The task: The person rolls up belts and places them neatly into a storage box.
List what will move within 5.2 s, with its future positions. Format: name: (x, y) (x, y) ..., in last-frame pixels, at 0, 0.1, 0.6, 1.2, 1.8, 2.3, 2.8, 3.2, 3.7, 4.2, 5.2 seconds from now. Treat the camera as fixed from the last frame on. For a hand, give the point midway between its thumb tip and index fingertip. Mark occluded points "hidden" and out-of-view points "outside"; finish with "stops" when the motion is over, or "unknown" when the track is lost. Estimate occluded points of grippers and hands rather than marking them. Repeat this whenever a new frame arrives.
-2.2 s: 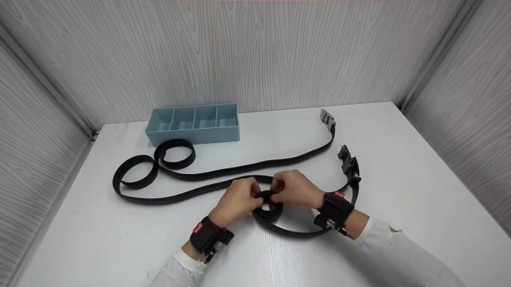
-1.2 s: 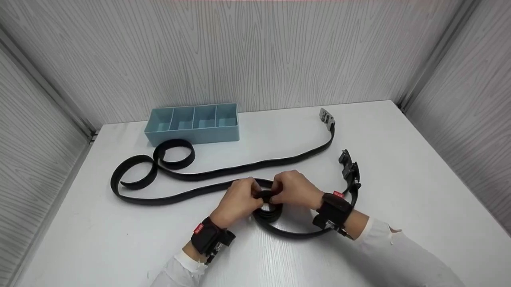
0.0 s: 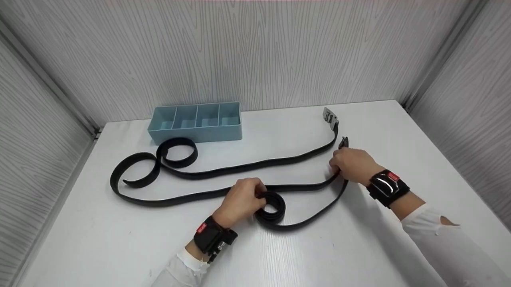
right hand: (337, 168) (336, 163) (341, 142) (317, 151) (271, 197) (274, 195) (270, 196) stops

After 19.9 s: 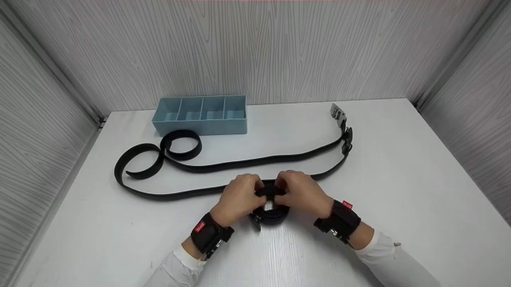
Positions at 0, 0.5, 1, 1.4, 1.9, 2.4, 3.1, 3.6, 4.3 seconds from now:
black leather belt with dark metal buckle: (271, 206) (271, 206) (267, 208) (270, 186) (277, 188) (271, 184) (268, 182) (263, 167) (191, 100)
left hand: (260, 191) (259, 192) (258, 191) (259, 170) (268, 167) (261, 162) (268, 169) (262, 159) (188, 88)
right hand: (273, 190) (274, 192) (269, 189) (276, 163) (264, 175) (267, 169) (270, 163) (272, 155) (275, 153)

